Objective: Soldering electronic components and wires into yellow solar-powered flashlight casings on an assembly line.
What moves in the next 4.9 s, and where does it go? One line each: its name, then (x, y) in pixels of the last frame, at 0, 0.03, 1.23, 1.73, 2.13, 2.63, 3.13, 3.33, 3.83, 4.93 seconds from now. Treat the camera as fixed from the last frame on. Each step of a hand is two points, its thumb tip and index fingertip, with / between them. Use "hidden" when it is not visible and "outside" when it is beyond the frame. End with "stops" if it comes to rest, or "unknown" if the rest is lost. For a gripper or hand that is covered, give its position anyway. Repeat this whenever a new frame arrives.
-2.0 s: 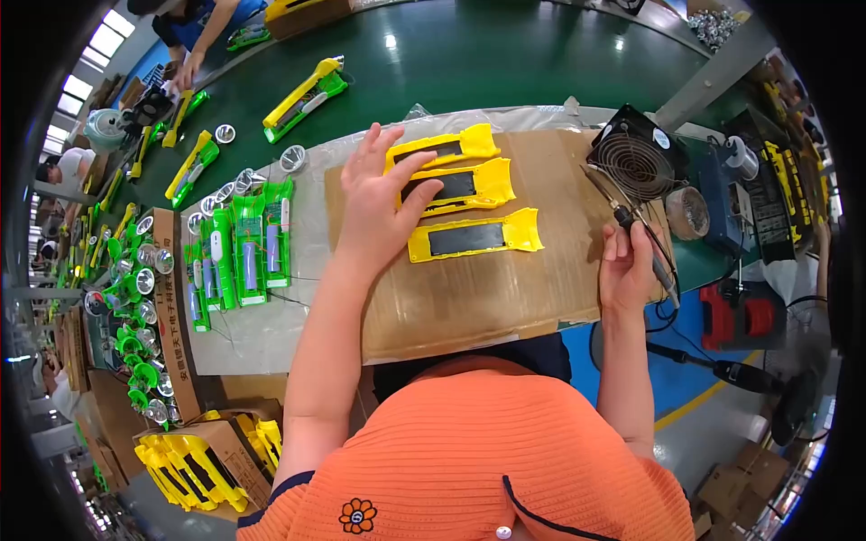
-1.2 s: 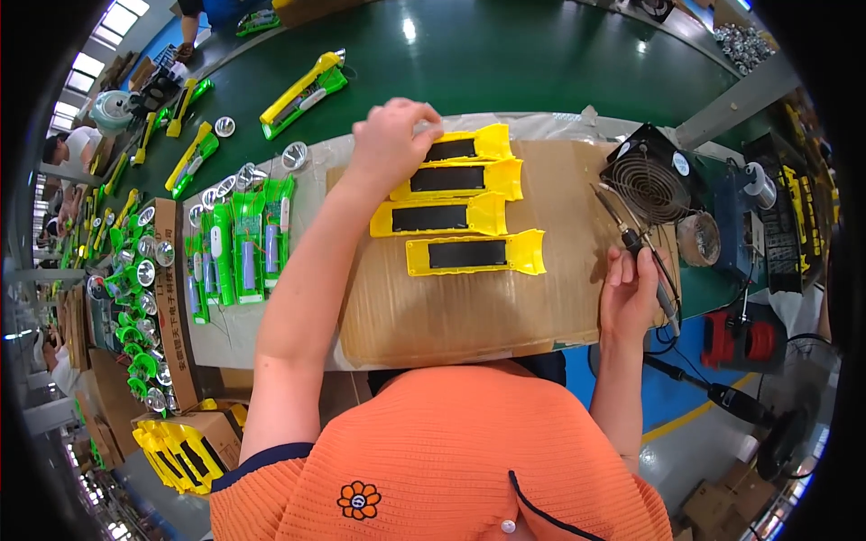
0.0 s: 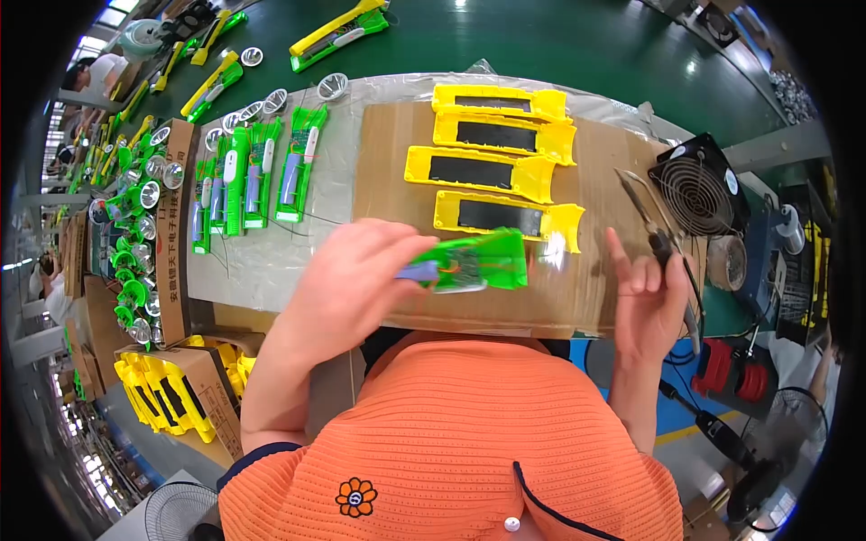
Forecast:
soldering iron with solder feed tube: (660, 245) (655, 246) (562, 276) (559, 274) (588, 272) (641, 266) (635, 263) (609, 247) (607, 266) (589, 268)
yellow casing with solar panel: (507, 219) (507, 219) (507, 219) (507, 219) (507, 219) (507, 219) (507, 219) (493, 217) (544, 254) (546, 251)
green casing with battery, circuit board and reflector: (444, 266) (446, 270) (471, 254) (471, 256) (471, 255) (473, 253) (538, 291) stops
left hand: (413, 287)/(428, 242) (420, 284)/(437, 240) (459, 263)/(461, 253) (459, 263)/(463, 254) (462, 263)/(463, 254) (465, 269)/(468, 254) (518, 247)/(538, 231) (436, 207)/(444, 194) (502, 230)/(506, 229) (503, 233)/(508, 231)
right hand: (677, 253)/(672, 272) (672, 252)/(666, 268) (577, 279)/(590, 269) (575, 276)/(586, 269) (607, 273)/(616, 264) (661, 267)/(657, 264) (655, 266)/(654, 269) (628, 254)/(631, 251) (624, 268)/(632, 265) (603, 269)/(615, 266)

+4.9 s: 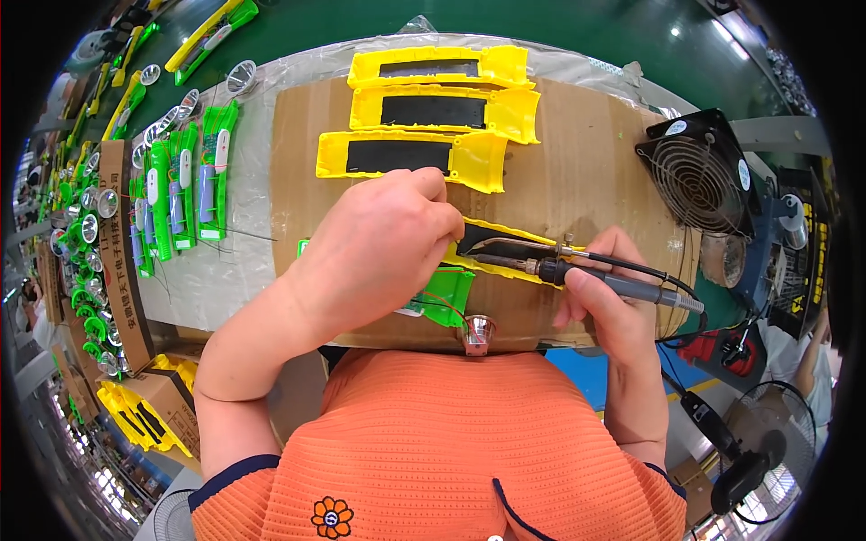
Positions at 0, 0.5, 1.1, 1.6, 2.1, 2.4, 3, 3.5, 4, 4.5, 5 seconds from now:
soldering iron with solder feed tube: (553, 272) (598, 270) (609, 274) (578, 279) (612, 298) (599, 296) (590, 292) (591, 292) (618, 292) (608, 285) (616, 249)
yellow casing with solar panel: (501, 248) (514, 253) (516, 256) (488, 251) (498, 251) (501, 251) (510, 256) (514, 259) (518, 265) (506, 250) (493, 218)
left hand: (441, 234)/(447, 230) (440, 234)/(445, 233) (434, 254)/(437, 240) (458, 289)/(462, 281) (484, 267)/(491, 258) (482, 264)/(481, 261) (488, 261)/(482, 258) (491, 260)/(478, 261) (489, 261)/(476, 264) (477, 253)/(469, 255) (465, 237)/(461, 233)
right hand: (571, 273)/(587, 268) (612, 279)/(622, 273) (626, 288)/(633, 281) (605, 288)/(606, 283) (633, 304)/(640, 293) (617, 303)/(630, 294) (605, 302)/(622, 292) (608, 302)/(625, 293) (638, 293)/(637, 301) (634, 288)/(637, 286) (640, 255)/(638, 274)

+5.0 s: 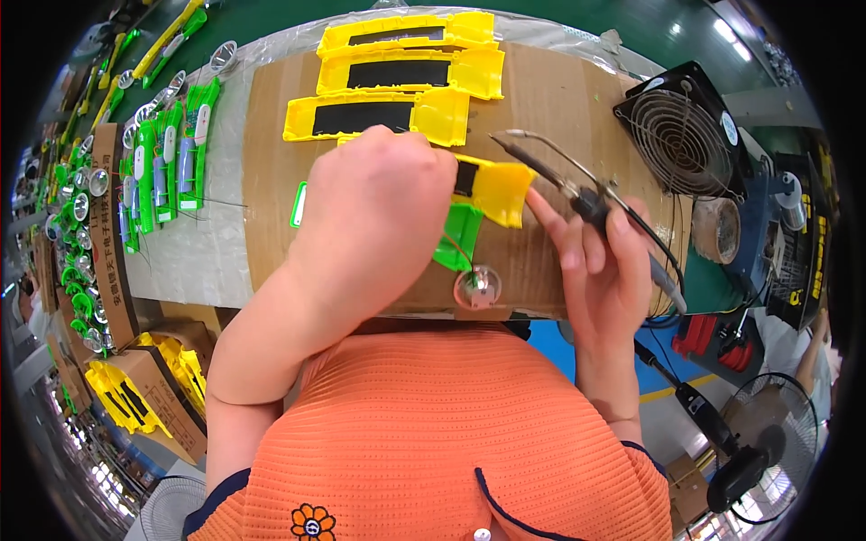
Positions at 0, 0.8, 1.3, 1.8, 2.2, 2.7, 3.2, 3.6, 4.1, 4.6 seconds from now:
soldering iron with solder feed tube: (590, 206) (586, 267) (550, 275) (533, 280) (526, 281) (525, 286) (616, 235) (617, 232) (620, 227) (630, 230)
yellow casing with solar panel: (457, 176) (432, 169) (432, 169) (432, 169) (432, 169) (432, 169) (432, 170) (424, 195) outside outside
green casing with battery, circuit board and reflector: (444, 233) (384, 221) (407, 227) (409, 228) (410, 227) (409, 224) (398, 229) (405, 241) outside outside
left hand: (428, 196)/(425, 193) (327, 266)/(334, 250) (383, 248)/(393, 236) (385, 247)/(389, 236) (388, 249)/(391, 234) (385, 246)/(395, 233) (366, 175)/(392, 141) (365, 243)/(397, 182) outside (212, 166)/(182, 159)
right hand: (617, 212)/(616, 232) (609, 272)/(610, 268) (572, 281)/(584, 270) (551, 285)/(571, 275) (544, 286)/(566, 277) (541, 291)/(565, 280) (636, 242)/(635, 260) (638, 241)/(636, 252) (641, 236)/(637, 248) (646, 236)/(643, 249)

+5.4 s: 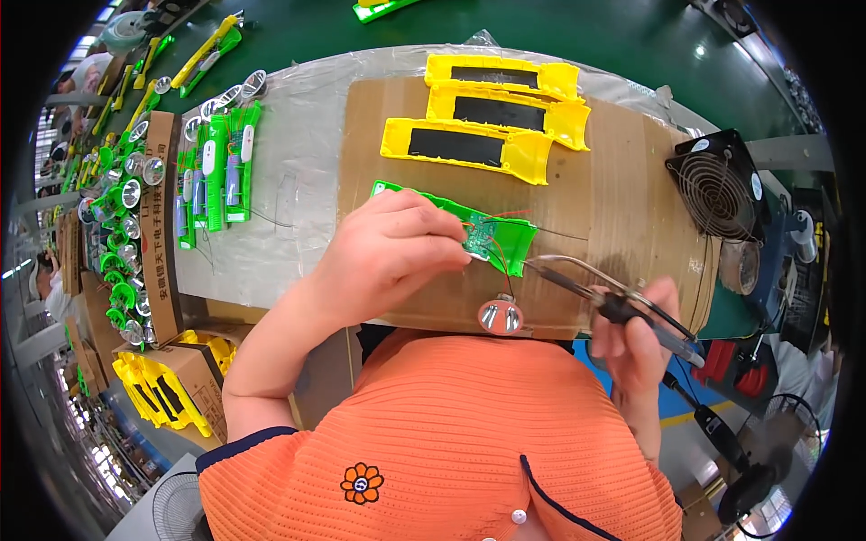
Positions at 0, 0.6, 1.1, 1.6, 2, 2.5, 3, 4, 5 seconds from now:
soldering iron with solder feed tube: (617, 307) (567, 275) (560, 273) (629, 268) (647, 262) (646, 245) (616, 203) (587, 255) (617, 263)
yellow casing with solar panel: (465, 147) (465, 147) (465, 147) (465, 147) (465, 147) (478, 150) (492, 177) (537, 232) (547, 237)
green casing with battery, circuit board and reflector: (459, 226) (468, 237) (469, 238) (467, 237) (483, 240) (530, 278) stops
left hand: (443, 264)/(457, 249) (449, 240)/(458, 229) (449, 243)/(459, 231) (452, 241)/(450, 237) (478, 247)/(496, 231) (456, 161)/(460, 151) (433, 176)/(430, 168) (480, 211)/(482, 212) (492, 206)/(483, 205)
right hand: (638, 319)/(644, 299) (587, 282)/(602, 275) (576, 280)/(592, 274) (648, 273)/(649, 271) (665, 269)/(662, 270) (667, 252)/(663, 256) (634, 214)/(639, 211) (605, 259)/(617, 256) (634, 267)/(638, 266)

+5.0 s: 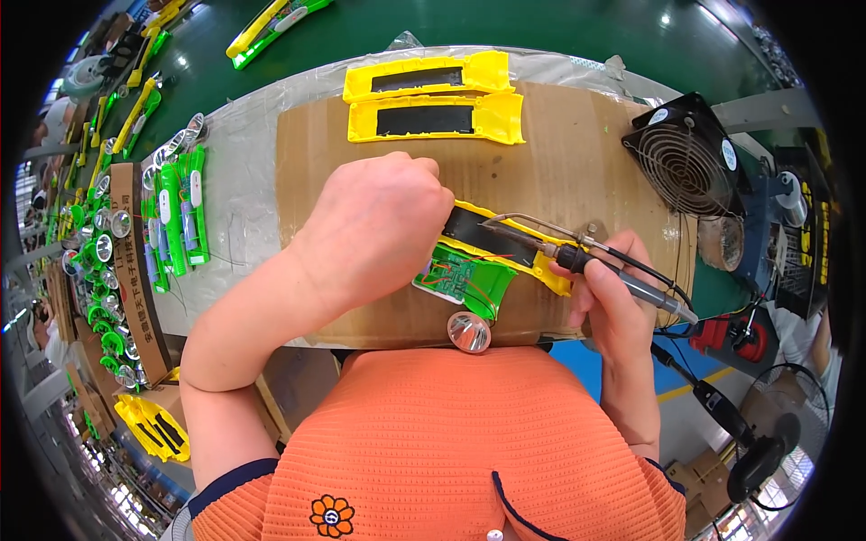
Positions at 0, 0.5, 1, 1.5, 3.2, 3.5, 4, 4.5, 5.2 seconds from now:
soldering iron with solder feed tube: (572, 258) (599, 274) (600, 276) (619, 289) (597, 284) (612, 282) (606, 236) (628, 252) (639, 262)
yellow casing with solar panel: (497, 238) (496, 236) (511, 240) (504, 236) (512, 234) (518, 237) (496, 208) (477, 202) (477, 202)
green casing with battery, circuit board and reflector: (441, 273) (441, 273) (441, 273) (441, 273) (441, 273) (441, 273) (441, 273) (436, 249) (435, 245)
left hand: (428, 217)/(419, 217) (428, 217)/(421, 216) (480, 266)/(484, 254) (498, 261)/(500, 252) (497, 242)/(485, 238) (496, 240)/(483, 238) (481, 216)/(468, 213) (479, 342)/(514, 330) (346, 281)/(355, 271)
right hand: (591, 261)/(597, 258) (617, 280)/(619, 278) (620, 282)/(622, 280) (642, 297)/(647, 286) (607, 295)/(623, 291) (623, 292)/(632, 285) (629, 243)/(624, 252) (647, 258)/(642, 271) (656, 275)/(651, 281)

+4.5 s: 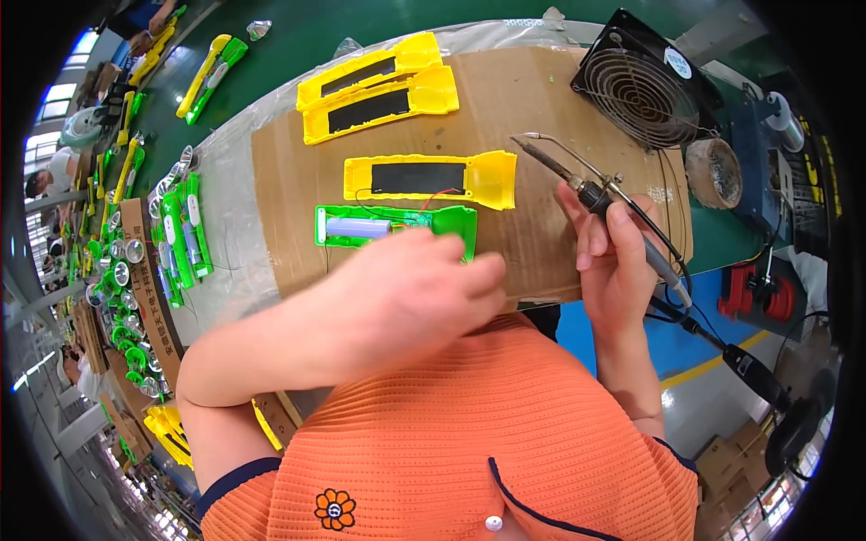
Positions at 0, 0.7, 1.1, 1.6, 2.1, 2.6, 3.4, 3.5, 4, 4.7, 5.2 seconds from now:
soldering iron with solder feed tube: (595, 199) (611, 207) (565, 254) (539, 266) (529, 267) (529, 268) (582, 247) (603, 220) (621, 213) (619, 218) (639, 200)
yellow casing with solar panel: (428, 179) (428, 179) (428, 179) (428, 179) (428, 179) (428, 179) (428, 179) (428, 179) (432, 186) (288, 15) (261, 23)
green casing with battery, circuit board and reflector: (395, 229) (407, 227) (408, 230) (425, 233) (425, 234) (426, 233) (427, 235) (425, 235) (411, 239) (292, 37) (256, 48)
left hand: (445, 314)/(482, 299) (322, 272)/(329, 262) (361, 257)/(364, 244) (394, 253)/(398, 243) (394, 250)/(396, 242) (394, 248)/(396, 242) (395, 250)/(392, 245) (397, 251)/(395, 245) (383, 201)/(400, 163) (286, 56)/(284, 27) (430, 167)/(413, 90)
right hand: (618, 201)/(617, 217) (632, 218)/(630, 226) (582, 266)/(595, 251) (561, 267)/(575, 262) (548, 268)/(565, 260) (547, 270)/(566, 262) (598, 253)/(609, 249) (623, 225)/(627, 229) (642, 218)/(640, 226) (636, 225)/(638, 232) (661, 205)/(649, 227)

